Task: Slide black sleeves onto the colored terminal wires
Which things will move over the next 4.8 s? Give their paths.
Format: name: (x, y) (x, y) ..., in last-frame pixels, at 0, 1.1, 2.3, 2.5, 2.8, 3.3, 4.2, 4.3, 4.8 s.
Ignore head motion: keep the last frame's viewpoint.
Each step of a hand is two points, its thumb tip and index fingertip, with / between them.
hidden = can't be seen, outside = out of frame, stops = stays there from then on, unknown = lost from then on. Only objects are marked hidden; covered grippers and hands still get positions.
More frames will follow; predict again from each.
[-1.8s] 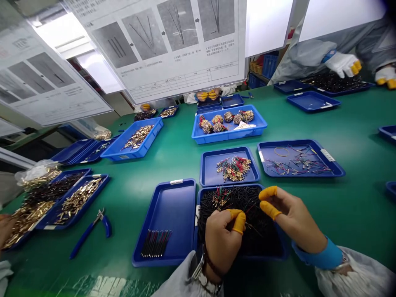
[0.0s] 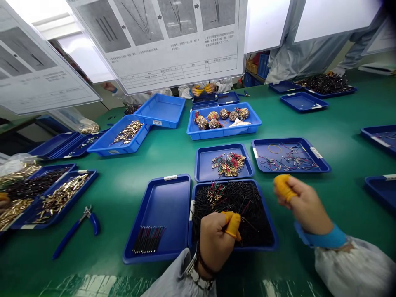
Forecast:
colored terminal wire set: (247, 219) (240, 207) (240, 206) (242, 206) (243, 206) (243, 205) (242, 204) (242, 204) (240, 207)
thin black sleeve: hidden (247, 209) (252, 196) (256, 191) (258, 190) (258, 190) (257, 190) (258, 190) (253, 194)
left hand: (239, 216)/(240, 239) (230, 210)/(235, 202) (236, 215)/(238, 210) (239, 217)/(241, 213) (239, 218)/(242, 215) (239, 218)/(242, 216) (237, 216)/(240, 214) stops
right hand: (272, 188)/(270, 187) (251, 212)/(252, 216) (250, 200)/(246, 196) (257, 193)/(253, 189) (260, 192)/(256, 189) (259, 192)/(255, 189) (258, 191)/(255, 188) (259, 191)/(255, 188) (253, 197)/(248, 193)

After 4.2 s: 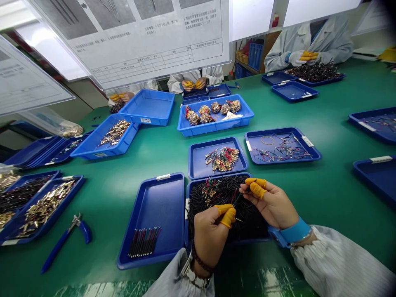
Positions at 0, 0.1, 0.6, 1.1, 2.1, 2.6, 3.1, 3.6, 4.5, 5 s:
colored terminal wire set: (236, 200) (237, 200) (235, 203) (239, 202) (238, 203) (237, 203) (239, 204) (240, 203) (243, 208) (243, 208)
thin black sleeve: (251, 184) (252, 184) (247, 189) (253, 184) (251, 186) (250, 188) (247, 193) (252, 192) stops
left hand: (232, 212)/(235, 210) (232, 212)/(235, 210) (231, 211)/(234, 208) (236, 214)/(237, 214) (235, 214)/(236, 215) (234, 214)/(236, 215) (235, 215)/(238, 216) (237, 214)/(242, 212) (241, 217)/(245, 220) (242, 218)/(245, 220)
right hand: (252, 186)/(249, 182) (253, 185)/(249, 182) (247, 192)/(242, 188) (255, 185)/(250, 181) (252, 187)/(247, 183) (249, 191)/(244, 186) (248, 194)/(239, 184) (255, 188)/(247, 172) (254, 187)/(247, 176) (254, 187)/(247, 177)

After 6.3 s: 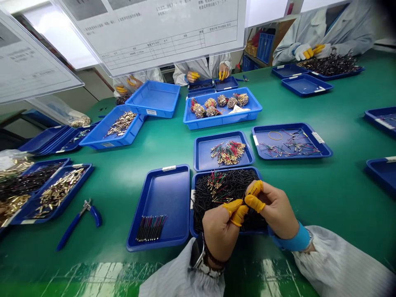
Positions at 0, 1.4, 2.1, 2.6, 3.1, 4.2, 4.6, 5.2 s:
colored terminal wire set: (243, 203) (240, 205) (238, 208) (169, 229) (166, 225) (163, 228) stops
thin black sleeve: (246, 197) (245, 199) (243, 204) (166, 242) (164, 233) stops
colored terminal wire set: hidden hidden hidden hidden hidden (226, 195) (228, 195) (246, 191)
left hand: (244, 209)/(242, 206) (243, 212)/(241, 229) (245, 214)/(243, 232) (167, 240)/(170, 248) (163, 227)/(147, 205) (191, 213)/(191, 199) (226, 203)/(223, 211) (251, 201)/(255, 210)
right hand: (247, 198)/(251, 199) (248, 194)/(239, 202) (248, 205)/(242, 207) (253, 200)/(245, 194) unknown

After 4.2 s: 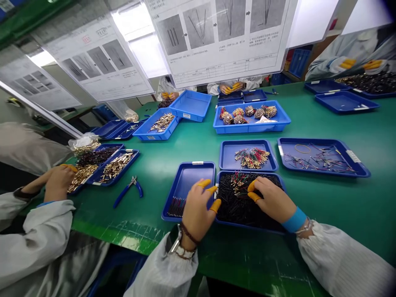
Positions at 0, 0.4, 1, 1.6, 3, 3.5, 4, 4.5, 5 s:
colored terminal wire set: (247, 191) (251, 189) (268, 187) (268, 191) (264, 189) (262, 191) (260, 192) (268, 189) (268, 190)
thin black sleeve: hidden hidden hidden hidden hidden (269, 204) (265, 195) (284, 173) (287, 174)
left hand: (216, 199)/(216, 188) (248, 195)/(244, 202) (273, 195)/(275, 206) (265, 201)/(260, 218) (253, 194)/(262, 192) (249, 195)/(260, 190) (250, 195)/(258, 193) (263, 199)/(268, 206) (264, 199)/(269, 207)
right hand: (253, 193)/(251, 194) (261, 187)/(255, 187) (281, 181)/(279, 177) (292, 177)/(292, 173) (280, 205)/(284, 206) (273, 206)/(278, 210) (269, 197)/(272, 202) (282, 175)/(279, 175) (284, 175)/(281, 173)

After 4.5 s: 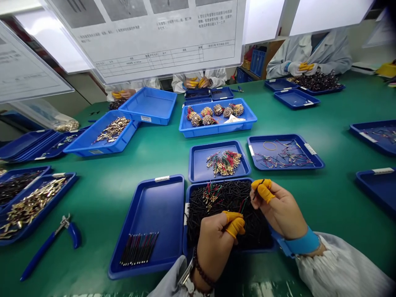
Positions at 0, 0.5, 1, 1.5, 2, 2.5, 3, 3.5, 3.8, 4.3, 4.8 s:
colored terminal wire set: (244, 206) (244, 206) (244, 207) (245, 208) (244, 207) (245, 209) (244, 210) (243, 213) (242, 214) (245, 217) (244, 217)
thin black sleeve: (259, 185) (261, 185) (258, 188) (255, 190) (255, 192) (252, 194) (247, 201) (246, 208) (244, 209) stops
left hand: (241, 220)/(246, 227) (241, 221)/(247, 228) (243, 221)/(248, 229) (242, 222)/(248, 230) (242, 220)/(247, 231) (243, 223)/(246, 237) (239, 223)/(244, 233) (243, 223)/(245, 226) (248, 227)/(241, 223) (249, 228)/(242, 226) (244, 226)/(243, 231)
right hand: (257, 189)/(254, 188) (259, 187)/(255, 184) (258, 190)/(253, 188) (254, 193)/(249, 191) (255, 194)/(248, 191) (252, 198)/(247, 197) (246, 204)/(242, 198) (246, 213)/(244, 205) (244, 213)/(246, 213) (246, 212)/(244, 211) (246, 213)/(242, 211)

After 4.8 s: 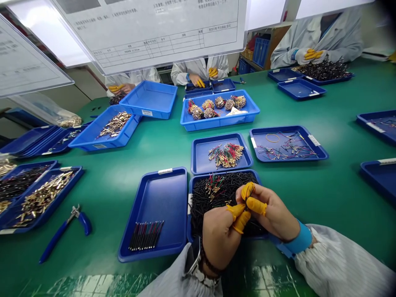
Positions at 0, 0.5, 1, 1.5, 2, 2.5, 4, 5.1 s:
colored terminal wire set: (246, 205) (239, 207) (236, 206) (236, 209) (161, 240) (154, 237) (158, 241) (158, 241)
thin black sleeve: (246, 200) (240, 203) (240, 201) (240, 204) (159, 250) (152, 244) (158, 244) (158, 244)
left hand: (246, 213)/(244, 218) (242, 211)/(237, 228) (235, 214)/(233, 235) (238, 214)/(236, 232) (163, 246)/(163, 261) (160, 233)/(156, 222) (157, 234)/(153, 216) (211, 221)/(206, 210)
right hand: (248, 201)/(244, 200) (242, 205)/(237, 203) (241, 203)/(235, 202) (242, 205)/(236, 205) (248, 202)/(240, 199) (248, 200)/(241, 196) unknown

